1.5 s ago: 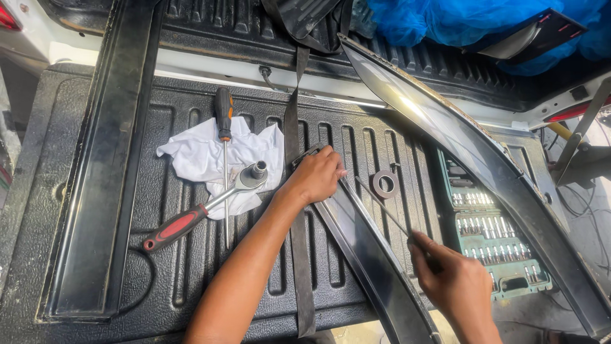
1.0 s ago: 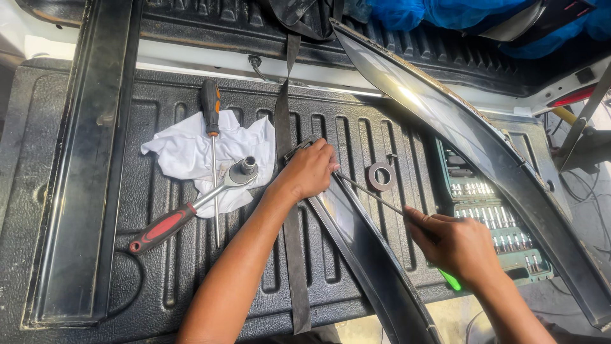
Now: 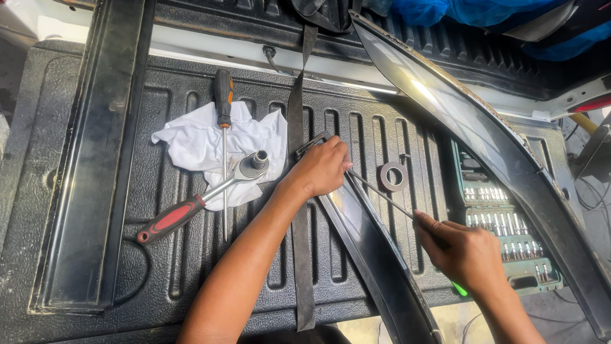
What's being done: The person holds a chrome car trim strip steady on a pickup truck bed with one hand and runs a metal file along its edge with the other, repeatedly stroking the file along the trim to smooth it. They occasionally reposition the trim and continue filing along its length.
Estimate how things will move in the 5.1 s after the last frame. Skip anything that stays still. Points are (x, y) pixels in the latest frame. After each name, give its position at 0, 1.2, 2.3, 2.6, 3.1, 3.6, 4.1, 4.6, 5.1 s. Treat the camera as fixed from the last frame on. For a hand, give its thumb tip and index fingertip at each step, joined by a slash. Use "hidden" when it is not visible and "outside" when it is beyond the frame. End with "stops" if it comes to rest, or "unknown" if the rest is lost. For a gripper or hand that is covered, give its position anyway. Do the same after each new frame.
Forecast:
long metal file-like tool with dark handle: (409, 214) (423, 235) (370, 270) (366, 277) (363, 288) (368, 264) (364, 242) (362, 242) (371, 237)
curved dark trim strip with chrome edge: (370, 253) (367, 258) (338, 271) (333, 272) (332, 278) (324, 273) (327, 266) (322, 267) (316, 264)
left hand: (348, 163)/(342, 161) (336, 159)/(330, 155) (329, 172)/(323, 159) (328, 167)/(320, 164) (322, 166)/(314, 161) (317, 161)/(308, 158) (323, 160)/(315, 155) (324, 168)/(315, 164) (320, 161)/(309, 160)
right hand: (420, 233)/(418, 215) (419, 262)/(429, 262) (360, 300)/(370, 294) (355, 308)/(363, 297) (355, 317)/(362, 307) (371, 297)/(384, 279) (367, 271)/(374, 248) (363, 272)/(370, 247) (373, 260)/(374, 231)

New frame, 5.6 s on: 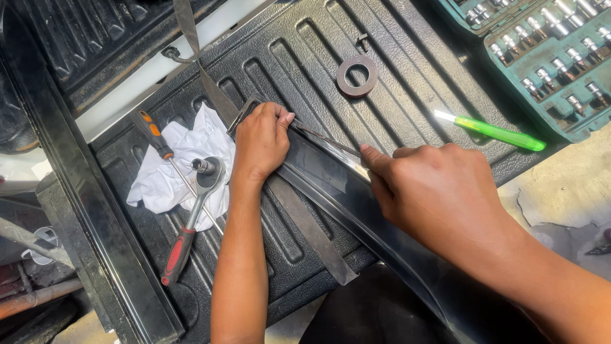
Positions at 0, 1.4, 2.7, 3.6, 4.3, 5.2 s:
long metal file-like tool with dark handle: (361, 156) (357, 156) (343, 149) (353, 142) (356, 138) (369, 146)
curved dark trim strip with chrome edge: (353, 203) (347, 196) (347, 187) (356, 186) (368, 190) (368, 184)
left hand: (289, 112)/(281, 119) (283, 114)/(277, 119) (243, 187)/(234, 173) (355, 296)/(353, 294) (301, 105)/(294, 102) (295, 100)/(292, 99)
right hand: (369, 169)/(368, 160) (360, 159)/(356, 149) (367, 180)/(376, 160) (377, 173)/(390, 154) (373, 168)/(389, 145) (386, 175)/(395, 144)

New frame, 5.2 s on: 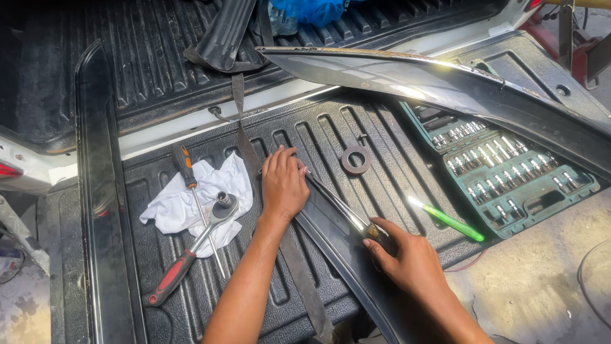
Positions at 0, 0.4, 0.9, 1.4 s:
long metal file-like tool with dark handle: (355, 216) (361, 208) (368, 203) (366, 200)
right hand: (367, 242)/(375, 219) (374, 231)/(370, 205) (384, 222)/(379, 208) (385, 219)/(376, 201)

